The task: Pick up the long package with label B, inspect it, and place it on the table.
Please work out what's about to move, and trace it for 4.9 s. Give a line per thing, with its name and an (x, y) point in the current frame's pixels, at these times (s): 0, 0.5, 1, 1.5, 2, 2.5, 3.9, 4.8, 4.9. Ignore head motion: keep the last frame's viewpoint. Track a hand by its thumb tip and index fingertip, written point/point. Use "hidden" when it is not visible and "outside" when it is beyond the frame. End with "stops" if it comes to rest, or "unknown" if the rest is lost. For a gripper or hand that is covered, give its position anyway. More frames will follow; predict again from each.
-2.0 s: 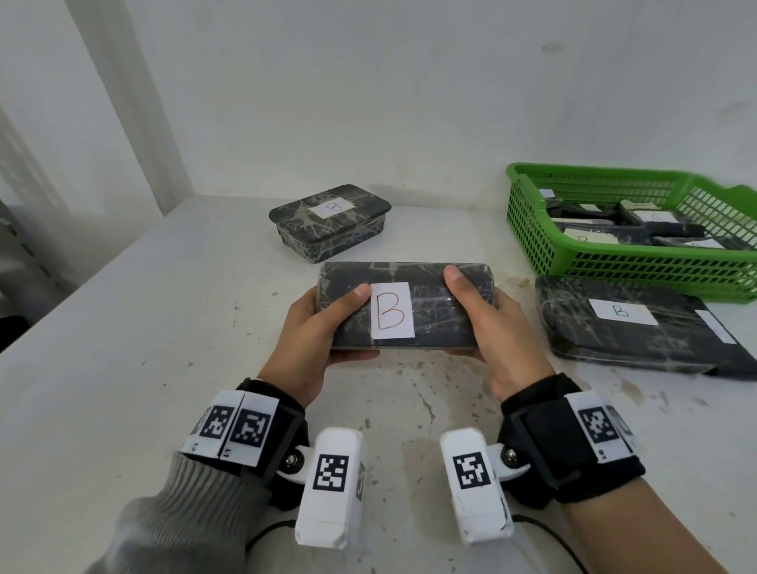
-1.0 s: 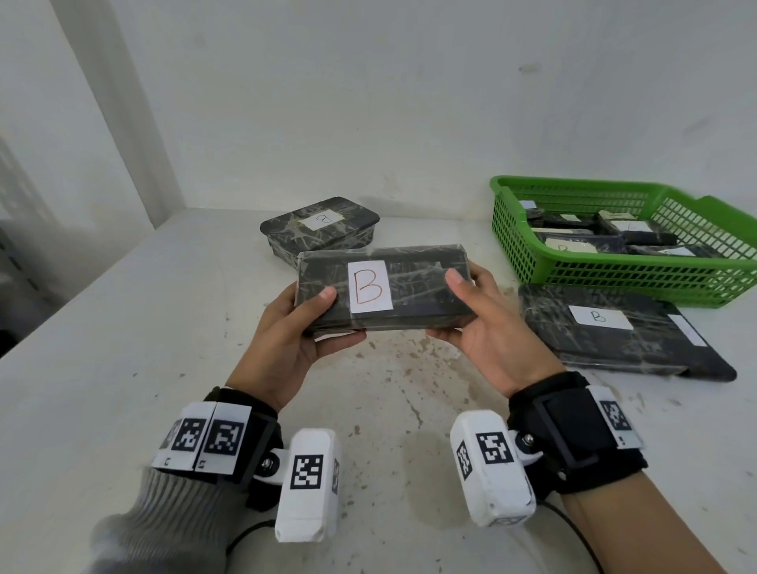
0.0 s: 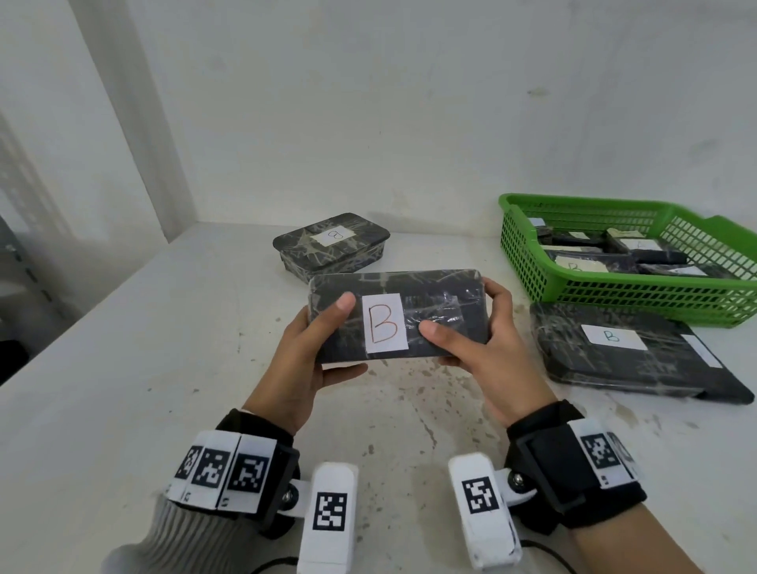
long black package with red B label: (399, 315) (405, 322) (403, 323) (407, 318) (406, 322) (404, 327) (393, 331) (384, 313) (388, 303)
left hand: (358, 303)/(356, 292) (357, 291)/(363, 288) (353, 305)/(358, 286) (305, 277)/(354, 275) (337, 282)/(366, 299) (363, 307)/(362, 309) (379, 316)/(339, 306) (362, 308)/(328, 281) (345, 288)/(330, 261)
right hand: (425, 330)/(466, 278) (439, 312)/(443, 295) (446, 310)/(446, 294) (515, 268)/(455, 276) (482, 279)/(477, 306) (467, 291)/(470, 314) (425, 313)/(443, 308) (454, 295)/(449, 284) (457, 297)/(460, 273)

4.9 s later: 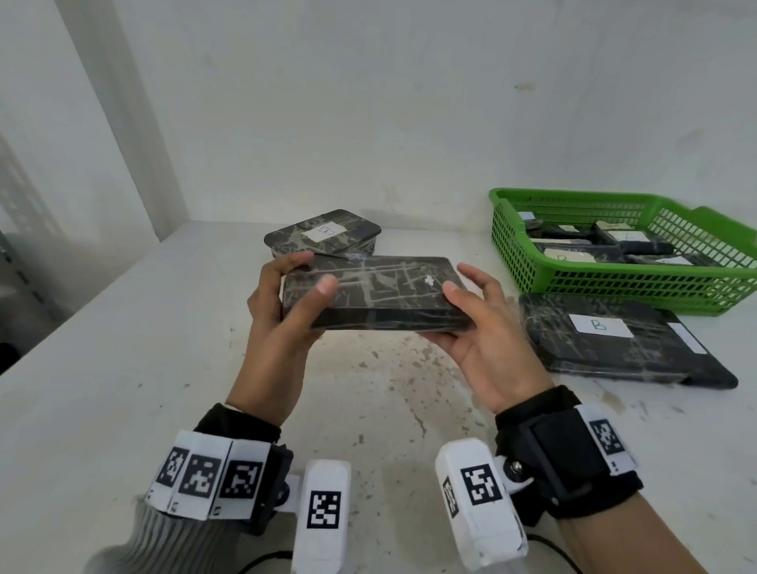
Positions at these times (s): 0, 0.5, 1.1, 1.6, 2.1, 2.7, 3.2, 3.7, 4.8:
long black package with red B label: (376, 293) (375, 290) (383, 314) (384, 324) (386, 324) (381, 317) (374, 318) (372, 327) (381, 310)
left hand: (331, 278)/(318, 253) (299, 263)/(327, 258) (316, 269)/(349, 289) (331, 278)/(358, 288) (358, 302)/(358, 300) (349, 327)/(353, 305) (327, 292)/(349, 291) (327, 282)/(342, 290) (313, 277)/(336, 280)
right hand: (445, 287)/(448, 264) (444, 289)/(445, 258) (456, 259)/(424, 274) (451, 261)/(442, 303) (411, 295)/(421, 305) (401, 326)/(440, 287) (399, 349)/(422, 286) (394, 322)/(427, 284) (452, 274)/(433, 281)

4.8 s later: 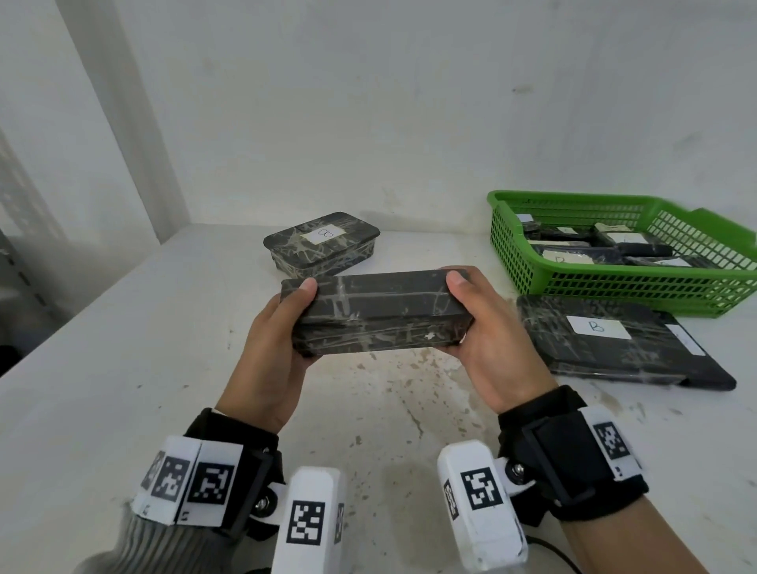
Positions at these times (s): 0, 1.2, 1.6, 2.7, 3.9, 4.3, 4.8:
long black package with red B label: (377, 311) (378, 317) (373, 314) (365, 296) (383, 310) stops
left hand: (310, 278)/(333, 282) (344, 295)/(337, 291) (346, 303)/(326, 285) (328, 280)/(302, 259) (356, 305)/(363, 283) (351, 298)/(363, 283) (360, 324)/(366, 290)
right hand: (448, 276)/(429, 282) (409, 301)/(424, 294) (401, 306)/(427, 300) (462, 253)/(438, 250) (425, 278)/(387, 273) (404, 296)/(387, 276) (416, 285)/(397, 270)

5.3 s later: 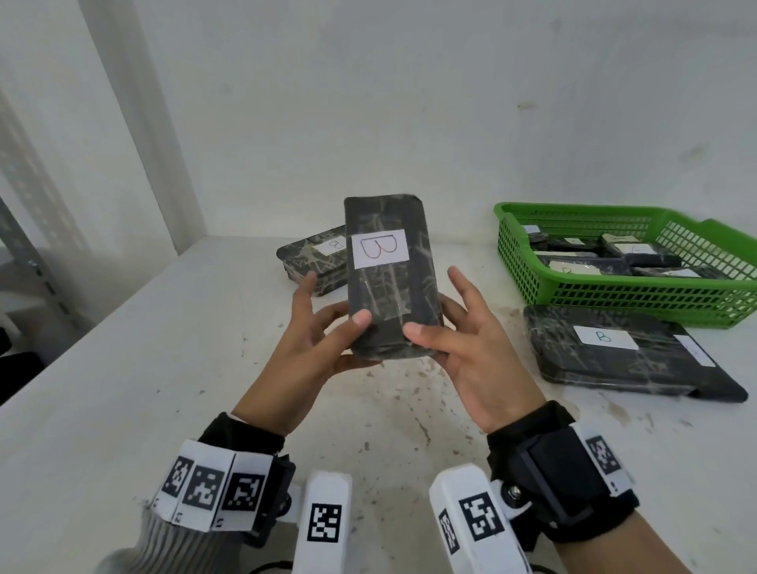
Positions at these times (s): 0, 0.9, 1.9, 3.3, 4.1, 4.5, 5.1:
long black package with red B label: (392, 277) (390, 295) (389, 312) (409, 318) (386, 331) (516, 362) outside
left hand: (372, 311)/(319, 263) (357, 304)/(358, 275) (350, 301)/(357, 283) (367, 326)/(370, 289) (328, 288)/(346, 290) (469, 315)/(494, 351) (547, 364)/(563, 382)
right hand: (410, 334)/(443, 265) (409, 330)/(417, 274) (426, 283)/(401, 293) (381, 320)/(409, 302) (432, 363)/(428, 303) (633, 389)/(616, 358) outside

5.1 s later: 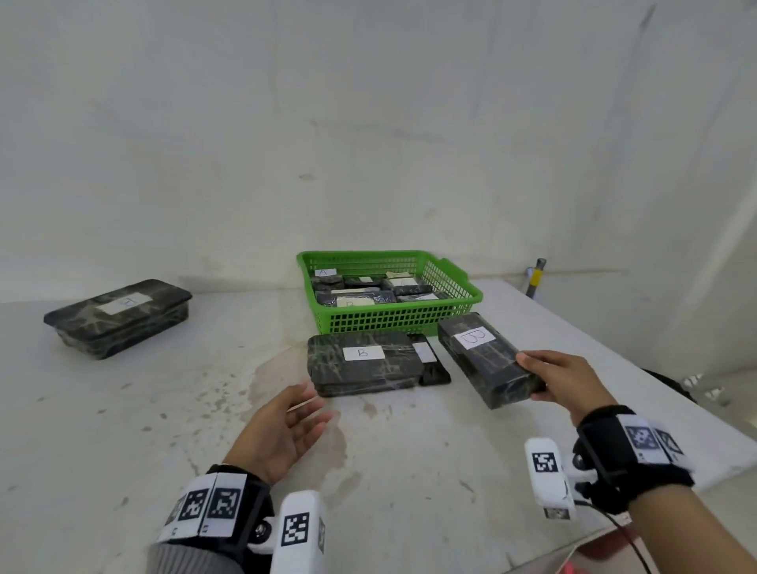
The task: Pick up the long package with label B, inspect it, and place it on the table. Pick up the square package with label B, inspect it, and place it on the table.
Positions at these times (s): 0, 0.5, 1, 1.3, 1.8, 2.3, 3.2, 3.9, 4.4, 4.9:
long black package with red B label: (488, 357) (469, 362) (470, 353) stops
square black lidded package with B label: (119, 317) (119, 317) (119, 317) (119, 317) (123, 313) (126, 297) (197, 347) (153, 337) (186, 361) (183, 377)
left hand: (307, 383)/(317, 395) (309, 385)/(319, 394) (307, 392)/(316, 399) (281, 394)/(284, 403) (77, 309)/(50, 345) (92, 293)/(76, 318) (80, 342)/(135, 360) (129, 381)/(151, 370) (119, 369)/(132, 358) (102, 354)/(124, 373)
right hand: (518, 358)/(515, 357) (496, 361)/(495, 364) (480, 347)/(494, 343) (371, 361)/(375, 370) (204, 358)/(207, 363) (206, 360)/(206, 369) (227, 336)/(243, 330) (199, 348)/(200, 349) (235, 328)/(214, 336) (218, 319)/(218, 329)

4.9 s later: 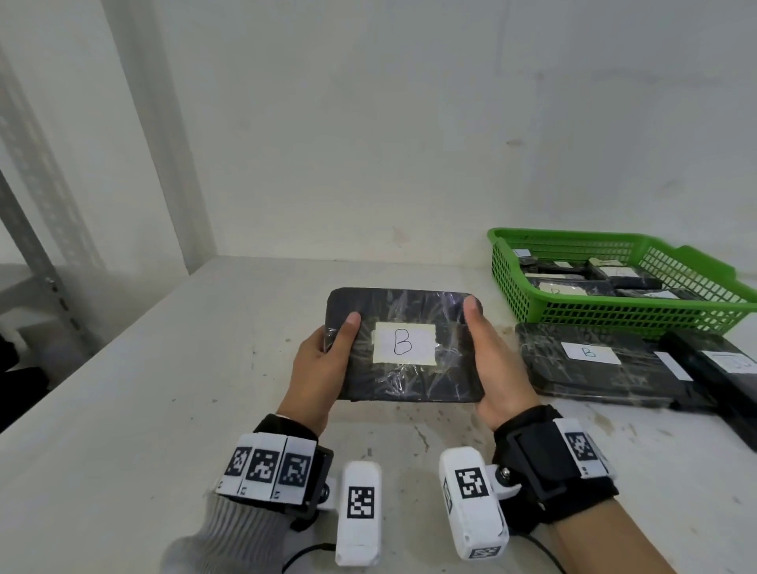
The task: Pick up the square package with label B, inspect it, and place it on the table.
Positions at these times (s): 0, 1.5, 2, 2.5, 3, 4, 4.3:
square black lidded package with B label: (405, 344) (404, 316) (398, 321) (398, 334) (398, 345) (405, 324) (395, 319)
left hand: (354, 312)/(364, 332) (359, 328)/(364, 321) (348, 322)/(356, 319) (336, 309)/(351, 320) (344, 304)/(351, 313) (342, 296)/(358, 303) (340, 312)/(345, 294)
right hand: (460, 293)/(442, 302) (443, 325)/(439, 303) (443, 323)/(438, 302) (452, 311)/(443, 299) (450, 301)/(442, 294) (459, 307)/(450, 271) (453, 297)/(442, 278)

